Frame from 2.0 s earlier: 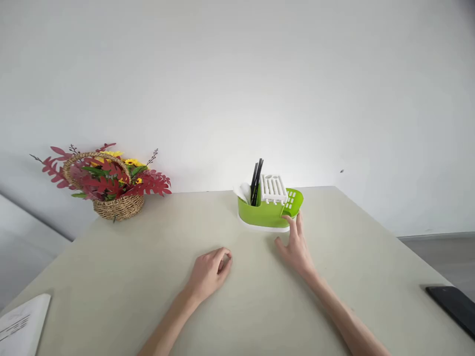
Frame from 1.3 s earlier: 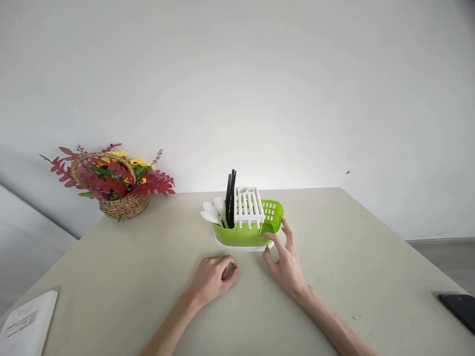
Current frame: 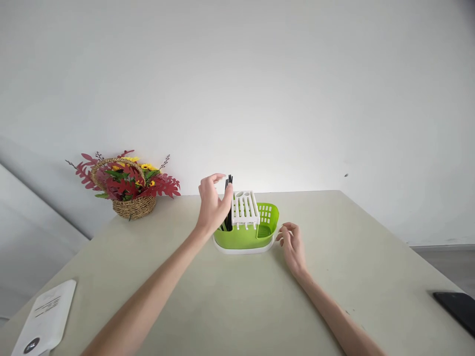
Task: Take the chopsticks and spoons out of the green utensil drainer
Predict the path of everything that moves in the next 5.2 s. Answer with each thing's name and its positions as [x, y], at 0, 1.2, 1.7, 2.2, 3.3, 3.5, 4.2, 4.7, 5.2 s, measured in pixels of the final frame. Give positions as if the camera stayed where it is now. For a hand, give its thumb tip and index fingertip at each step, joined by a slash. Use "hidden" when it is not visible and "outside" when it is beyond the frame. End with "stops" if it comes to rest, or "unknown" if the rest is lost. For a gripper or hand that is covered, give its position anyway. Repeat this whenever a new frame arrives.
bunch of black chopsticks: [229, 208] [225, 192] [119, 171] [130, 271] [142, 290] [143, 290] [148, 292] [153, 259] [153, 259]
left hand: [230, 186]/[224, 178] [230, 155]/[232, 175] [64, 117]/[90, 139] [160, 212]/[151, 228] [170, 236]/[169, 247] [171, 237]/[169, 245] [175, 241]/[173, 242] [173, 207]/[175, 204] [224, 222]/[226, 205]
right hand: [283, 228]/[283, 228] [278, 227]/[278, 230] [277, 229]/[278, 231] [276, 232]/[279, 234] [274, 232]/[277, 234] stops

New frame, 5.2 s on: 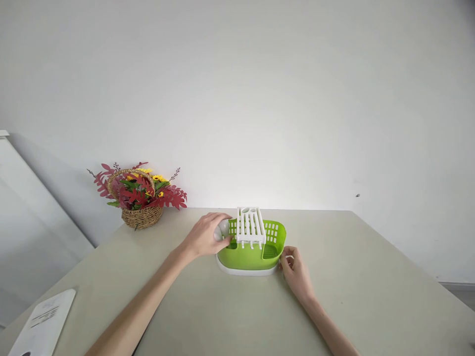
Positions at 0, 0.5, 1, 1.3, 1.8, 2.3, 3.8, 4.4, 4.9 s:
green utensil drainer: [250, 248] [250, 248] [250, 248] [250, 248] [250, 248] [250, 248] [250, 248] [250, 248] [244, 237]
bunch of white spoons: [222, 230] [221, 231] [221, 231] [223, 233] [219, 224] [180, 249] [185, 292] stops
left hand: [230, 237]/[233, 220] [228, 230]/[230, 229] [229, 226]/[228, 232] [231, 225]/[226, 237] [212, 199]/[209, 212] [184, 222]/[180, 234] [205, 262]/[198, 263] [239, 225]/[242, 216] [254, 230]/[260, 213]

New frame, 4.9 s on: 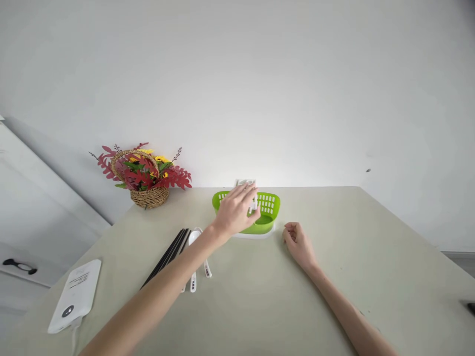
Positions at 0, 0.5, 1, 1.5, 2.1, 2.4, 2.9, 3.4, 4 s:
green utensil drainer: [247, 213] [207, 202] [195, 204] stops
left hand: [257, 205]/[263, 188] [206, 193]/[211, 179] [197, 198]/[201, 183] [276, 259]/[283, 248] [285, 265]/[278, 283] [283, 264]/[276, 281] [284, 263]/[279, 280] [285, 270]/[280, 284] [285, 275]/[279, 286]

